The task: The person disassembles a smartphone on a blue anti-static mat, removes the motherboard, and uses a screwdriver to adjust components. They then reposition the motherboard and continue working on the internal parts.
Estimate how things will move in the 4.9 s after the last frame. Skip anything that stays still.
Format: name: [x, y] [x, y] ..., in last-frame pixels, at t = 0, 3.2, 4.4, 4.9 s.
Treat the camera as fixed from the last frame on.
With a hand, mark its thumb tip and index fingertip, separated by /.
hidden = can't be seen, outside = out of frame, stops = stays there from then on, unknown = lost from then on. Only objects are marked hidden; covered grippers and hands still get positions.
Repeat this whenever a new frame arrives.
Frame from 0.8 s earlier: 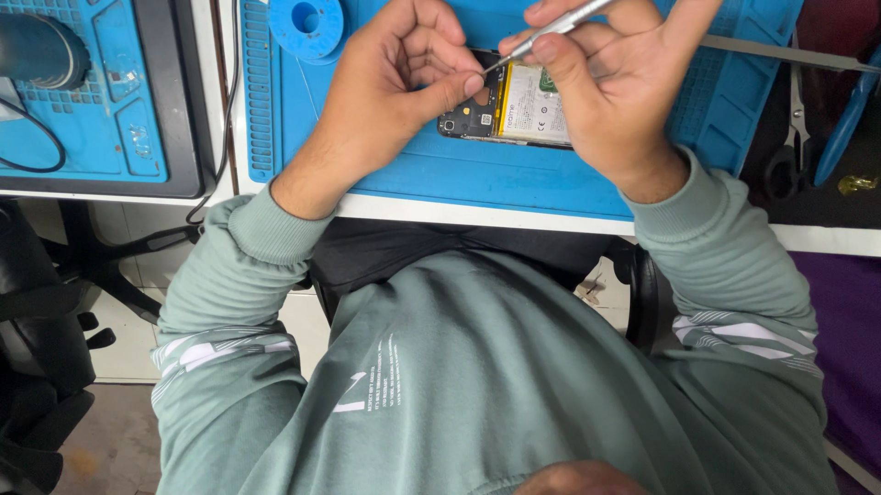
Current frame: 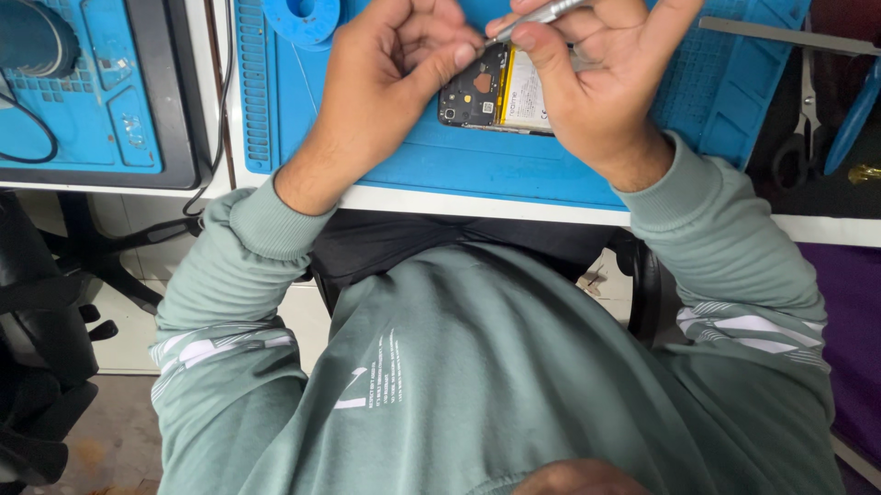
silver precision screwdriver with red cap: [545, 14] [484, 36] [532, 19] [525, 23]
left hand: [458, 46]/[450, 15] outside [439, 79]/[424, 51] [444, 83]/[424, 51]
right hand: [523, 23]/outside [490, 49]/outside [529, 28]/outside [524, 31]/outside

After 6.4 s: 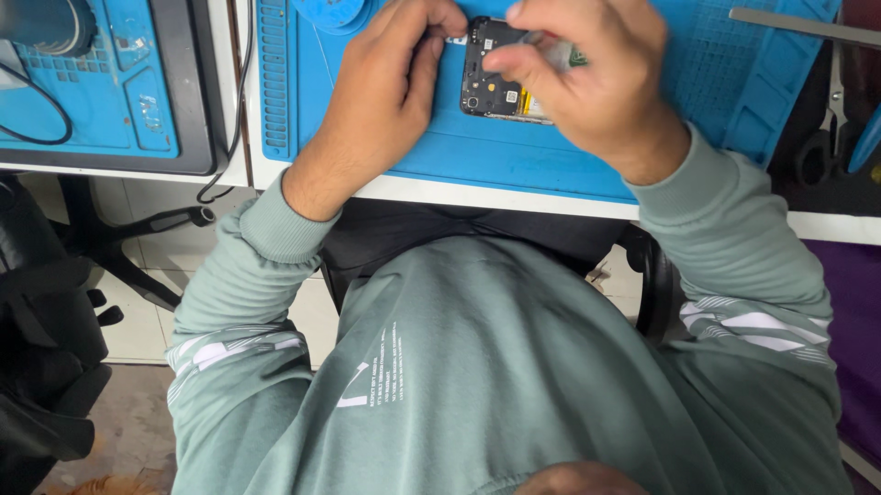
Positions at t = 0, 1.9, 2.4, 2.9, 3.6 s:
silver precision screwdriver with red cap: [530, 36] hidden hidden outside outside

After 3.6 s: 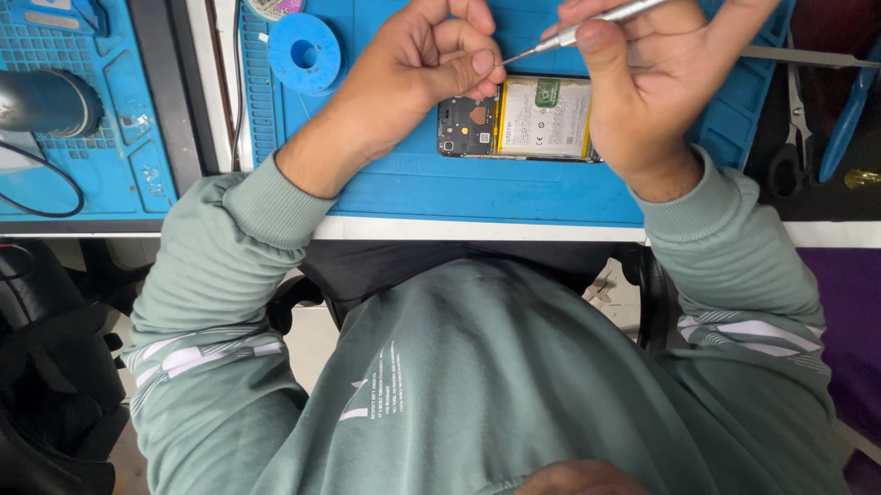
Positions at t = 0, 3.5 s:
silver precision screwdriver with red cap: [595, 23] [614, 51]
left hand: [486, 60]/[486, 36] [496, 22]/[494, 9]
right hand: [590, 16]/outside [565, 75]/[655, 21]

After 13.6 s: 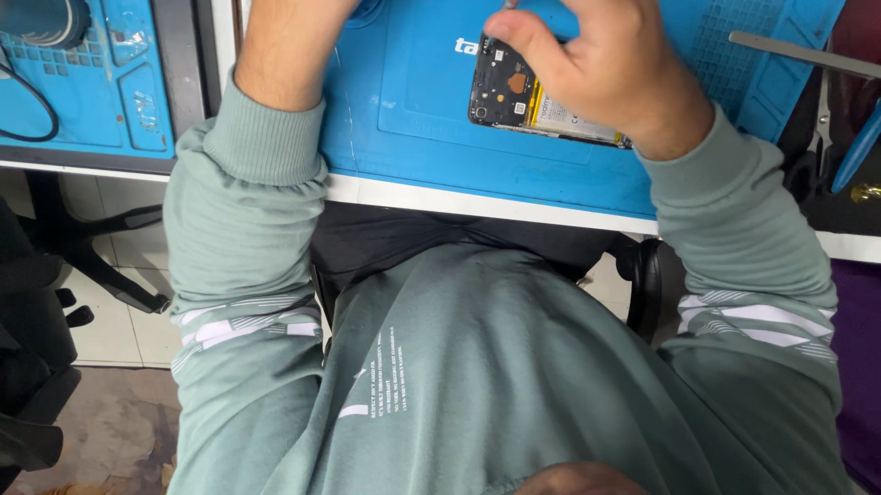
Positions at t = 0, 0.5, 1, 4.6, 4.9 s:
silver precision screwdriver with red cap: hidden hidden [494, 27] [567, 4] [558, 27]

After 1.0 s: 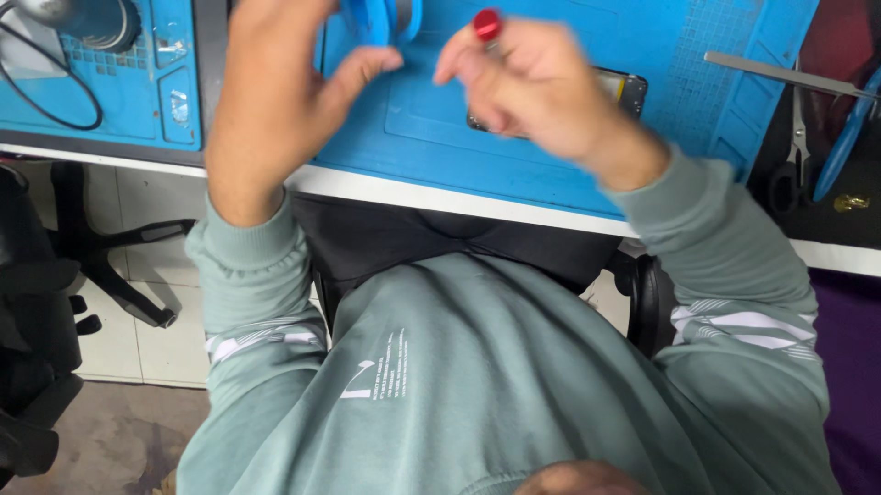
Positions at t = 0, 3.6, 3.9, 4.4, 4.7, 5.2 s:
silver precision screwdriver with red cap: [490, 41] [556, 26] [548, 44] [552, 45] [548, 46] [528, 48]
left hand: [398, 67]/[373, 5] [459, 40]/[450, 23] [480, 104]/[477, 76] [477, 98]/[465, 69] [475, 96]/[461, 67] [475, 89]/[468, 64]
right hand: [463, 66]/[451, 81] [591, 26]/[591, 24] [535, 52]/outside [530, 54]/outside [532, 48]/outside [507, 65]/[572, 10]

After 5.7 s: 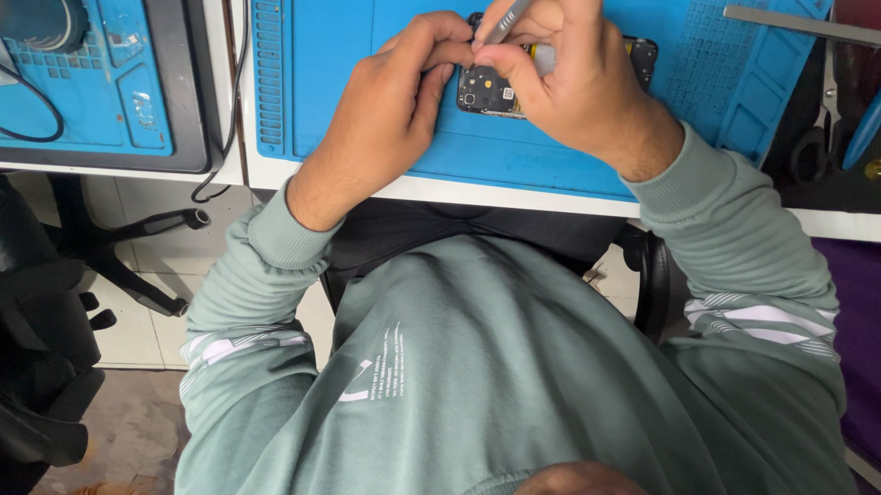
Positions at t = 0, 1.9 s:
right hand: [483, 44]/outside [469, 75]/[487, 13]

